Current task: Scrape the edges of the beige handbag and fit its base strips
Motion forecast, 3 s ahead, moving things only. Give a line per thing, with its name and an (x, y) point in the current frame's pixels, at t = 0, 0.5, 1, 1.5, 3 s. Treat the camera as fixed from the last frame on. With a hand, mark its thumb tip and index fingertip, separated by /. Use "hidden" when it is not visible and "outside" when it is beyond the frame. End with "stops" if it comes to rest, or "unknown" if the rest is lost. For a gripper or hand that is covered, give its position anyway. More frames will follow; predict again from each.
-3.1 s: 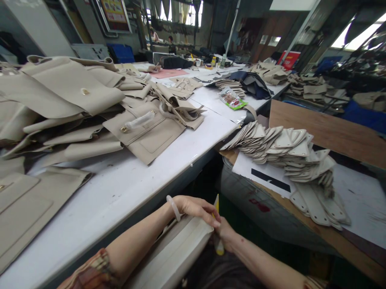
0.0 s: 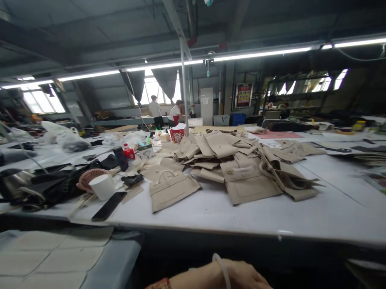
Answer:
yellow scraper with taped handle: hidden hidden (276, 276) outside outside
left hand: outside outside outside outside/(269, 265) outside

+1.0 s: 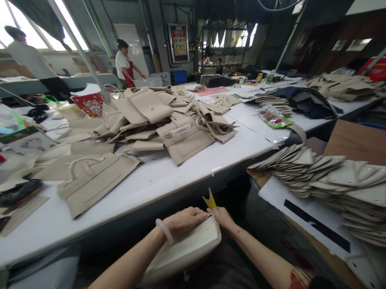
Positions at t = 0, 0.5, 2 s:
yellow scraper with taped handle: (211, 203) (224, 208) (221, 224)
left hand: (210, 216)/(206, 228) (209, 216)/(206, 199) (209, 219)/(213, 215)
right hand: (210, 202)/(212, 214) (216, 199)/(224, 208) (211, 207)/(220, 213)

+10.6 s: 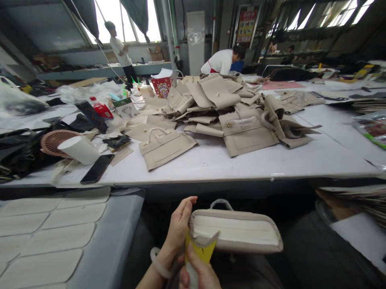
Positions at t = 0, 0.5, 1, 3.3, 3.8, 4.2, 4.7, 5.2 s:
yellow scraper with taped handle: (198, 257) (205, 255) (211, 253) (221, 164) stops
beige handbag: (235, 231) (239, 230) (242, 228) (239, 215) (239, 215) (228, 232) (233, 218) (237, 247)
beige base panel with metal feet: hidden hidden hidden hidden outside outside (237, 244) (235, 229)

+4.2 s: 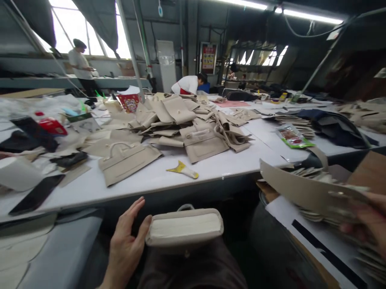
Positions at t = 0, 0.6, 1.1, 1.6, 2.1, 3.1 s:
beige handbag: (184, 230) (182, 213) (183, 236) stops
beige base panel with metal feet: (308, 265) (183, 233) (185, 222) stops
left hand: (149, 218)/(143, 201) (148, 232)/(147, 244) (151, 219)/(146, 234) (153, 217)/(145, 234) (154, 218)/(147, 235) (152, 220)/(145, 236)

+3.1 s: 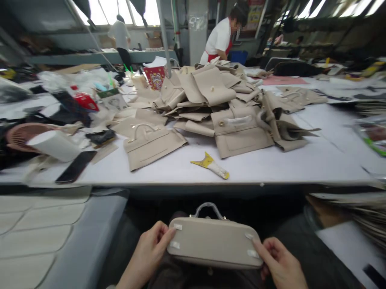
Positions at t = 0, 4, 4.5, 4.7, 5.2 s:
beige handbag: (212, 261) hidden hidden outside outside
beige base panel with metal feet: (214, 242) outside outside outside outside
right hand: (255, 241)/(262, 255) outside/(100, 278) outside outside outside

